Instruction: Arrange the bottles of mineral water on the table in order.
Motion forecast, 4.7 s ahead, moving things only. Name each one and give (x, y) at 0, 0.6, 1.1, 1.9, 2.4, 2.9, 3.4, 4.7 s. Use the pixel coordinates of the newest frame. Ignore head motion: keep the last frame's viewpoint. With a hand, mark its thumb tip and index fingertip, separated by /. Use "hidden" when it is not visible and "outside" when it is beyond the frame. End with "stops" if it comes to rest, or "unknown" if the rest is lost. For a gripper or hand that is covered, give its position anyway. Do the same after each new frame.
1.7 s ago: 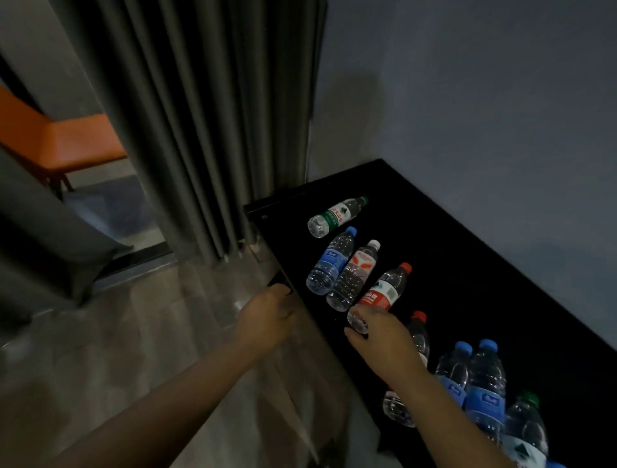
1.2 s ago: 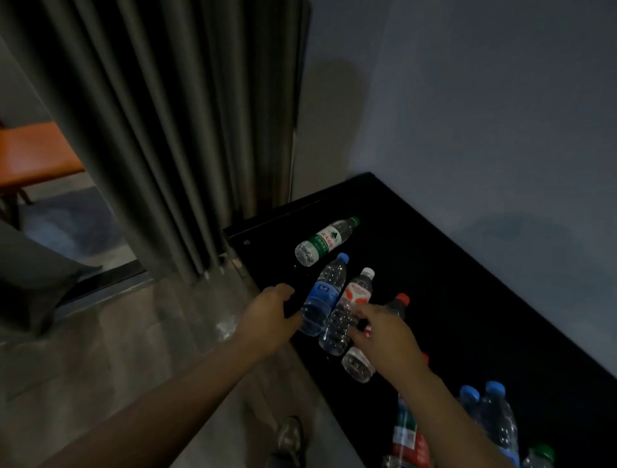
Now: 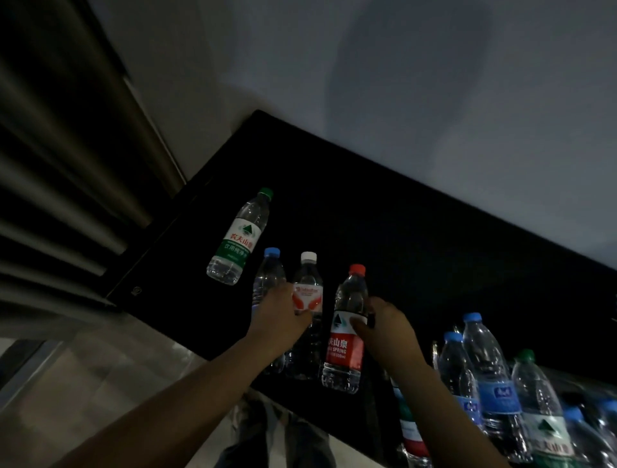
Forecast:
white-capped water bottle: (307, 314) (305, 317) (303, 319) (274, 217) (291, 99) (304, 89) (301, 97) (301, 94)
red-capped water bottle: (347, 330) (347, 330) (345, 329) (354, 237) (364, 124) (357, 108) (346, 102) (332, 102)
left hand: (311, 308)/(301, 295) (323, 291)/(306, 279) (323, 295)/(303, 281) (290, 216)/(274, 171) (306, 107)/(297, 59) (315, 94)/(305, 64) (311, 103)/(302, 72) (310, 98)/(301, 70)
right hand: (352, 318)/(358, 308) (342, 310)/(352, 307) (339, 311)/(350, 302) (344, 228)/(375, 200) (354, 126)/(378, 88) (348, 109)/(369, 80) (336, 104)/(355, 76) (318, 103)/(338, 80)

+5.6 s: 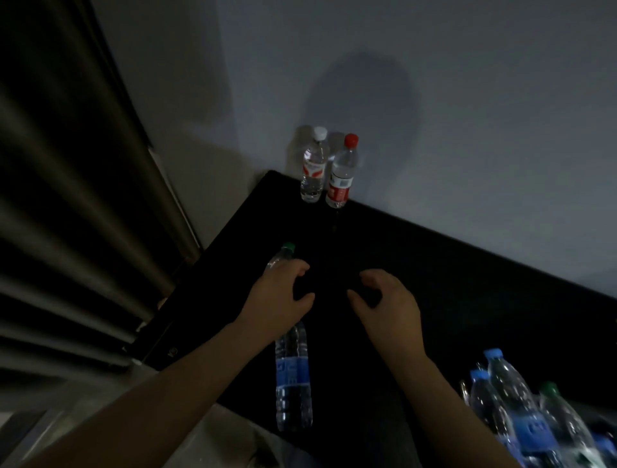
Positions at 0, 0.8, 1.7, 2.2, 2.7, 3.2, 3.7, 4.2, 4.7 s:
red-capped water bottle: (450, 433) (450, 433) (450, 433) (451, 444) (451, 429) (422, 379) (370, 289) (398, 208) (393, 188)
green-capped water bottle: (571, 430) (571, 430) (571, 430) (573, 453) (601, 450) (541, 384) (476, 303) (476, 217) (454, 207)
left hand: (315, 290)/(308, 261) (468, 396)/(466, 369) (470, 438)/(442, 403) (470, 429)/(432, 402) (474, 424)/(449, 379) (446, 376)/(426, 316) (394, 297)/(380, 231) (408, 214)/(412, 172) (403, 195)/(394, 163)
right hand: (349, 292)/(359, 274) (518, 412)/(526, 403) (586, 462)/(602, 443) (565, 453)/(585, 445) (582, 441)/(596, 432) (520, 383)/(545, 376) (453, 302)/(486, 283) (458, 222)/(484, 203) (441, 213)/(460, 194)

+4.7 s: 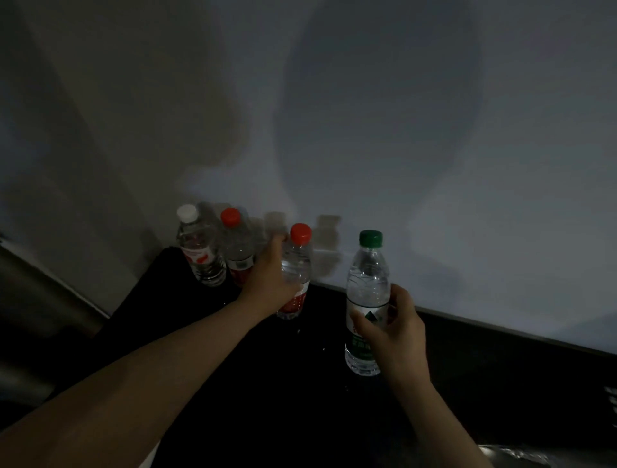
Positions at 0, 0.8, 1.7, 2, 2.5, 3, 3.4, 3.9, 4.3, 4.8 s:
red-capped water bottle: (295, 272) (294, 262) (287, 258) stops
green-capped water bottle: (367, 303) (340, 263) (326, 268) stops
green-capped water bottle: outside outside outside outside outside outside outside outside (134, 458) (224, 408)
blue-capped water bottle: outside outside outside outside outside outside outside outside outside (316, 457)
left hand: (309, 281)/(291, 240) (300, 272)/(286, 233) (290, 271)/(272, 226) (289, 279)/(273, 244) (193, 415)/(190, 381) outside outside outside outside/(120, 443) (235, 414)/(222, 385)
right hand: (353, 314)/(374, 283) (325, 275)/(350, 255) (311, 278)/(336, 261) (308, 291)/(341, 265) (263, 432)/(274, 393) outside outside outside outside (293, 459)/(319, 412)

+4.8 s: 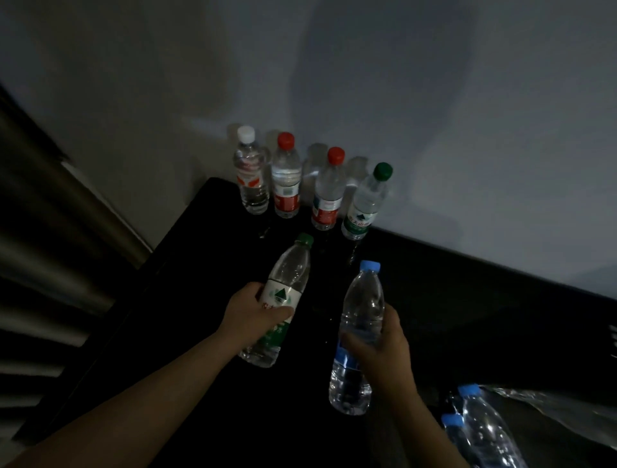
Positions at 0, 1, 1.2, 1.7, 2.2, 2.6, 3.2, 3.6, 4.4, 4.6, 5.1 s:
green-capped water bottle: (278, 302) (397, 222) (396, 225) (394, 223) (394, 222) (390, 230) stops
blue-capped water bottle: (358, 338) (453, 284) (453, 279) (447, 229) (438, 228) (434, 233) stops
left hand: (288, 306)/(274, 287) (410, 237)/(396, 220) (407, 242)/(390, 223) (405, 240)/(390, 214) (406, 240)/(391, 221) (396, 254)/(374, 230) (393, 351)/(392, 318) outside outside outside outside
right hand: (339, 336)/(363, 304) (441, 279)/(482, 252) (440, 277)/(479, 249) (432, 236)/(467, 212) (422, 237)/(458, 210) (427, 258)/(449, 239) (452, 393)/(458, 365) outside outside outside outside

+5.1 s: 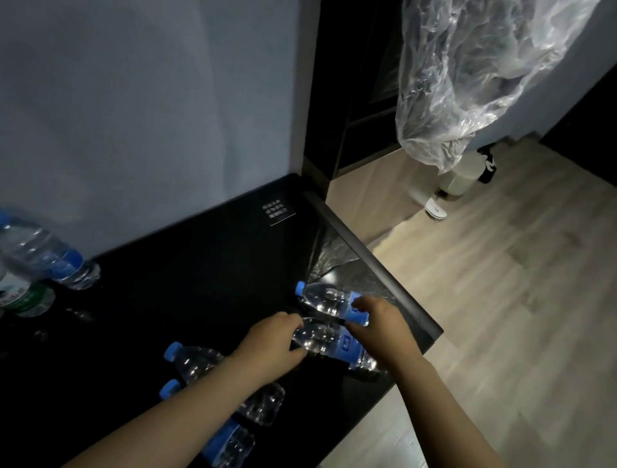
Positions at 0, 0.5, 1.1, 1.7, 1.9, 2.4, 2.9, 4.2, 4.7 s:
blue-capped water bottle: (337, 344) (342, 344) (338, 347) (335, 348) (328, 345) (269, 301) (118, 262) (91, 224) (91, 224)
blue-capped water bottle: (345, 305) (348, 304) (343, 305) (343, 312) (346, 311) (321, 268) (211, 229) (158, 203) (128, 197)
left hand: (310, 343)/(307, 327) (323, 325)/(306, 324) (317, 319)/(290, 330) (324, 318)/(295, 326) (318, 318)/(305, 320) (282, 299)/(258, 260) (137, 267)/(101, 224) (104, 228)/(80, 202) (104, 226)/(78, 202)
right hand: (348, 319)/(351, 301) (354, 308)/(357, 289) (342, 310)/(341, 282) (343, 314)/(340, 297) (344, 315)/(342, 304) (322, 274)/(321, 265) (209, 246)/(217, 219) (161, 224)/(167, 197) (133, 219)/(139, 191)

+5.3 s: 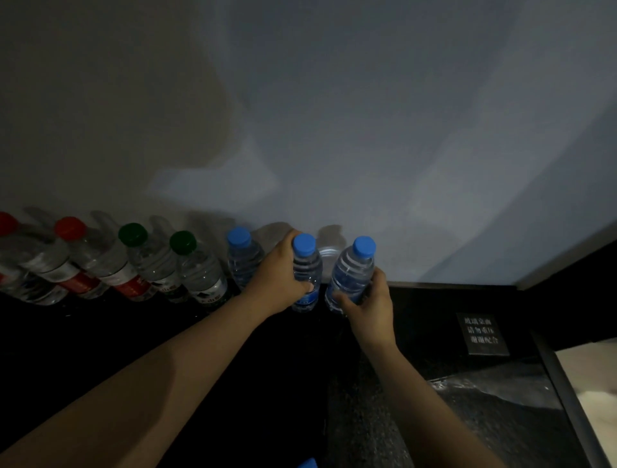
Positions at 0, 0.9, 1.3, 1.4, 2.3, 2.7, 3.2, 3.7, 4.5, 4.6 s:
blue-capped water bottle: outside outside outside outside outside outside (334, 462) (326, 385) (328, 362) (331, 364)
blue-capped water bottle: (308, 464) (308, 464) (308, 464) (308, 464) outside outside (422, 361) (402, 290) (388, 278) (386, 278)
left hand: (315, 283)/(311, 248) outside/(281, 420) outside outside outside outside outside/(321, 430) (341, 406)/(321, 362) (341, 384)/(322, 341) (343, 385)/(325, 342)
right hand: (335, 295)/(358, 263) outside outside outside outside outside (416, 434)/(458, 404) (391, 324)/(420, 299) (371, 302)/(405, 279) (372, 308)/(406, 283)

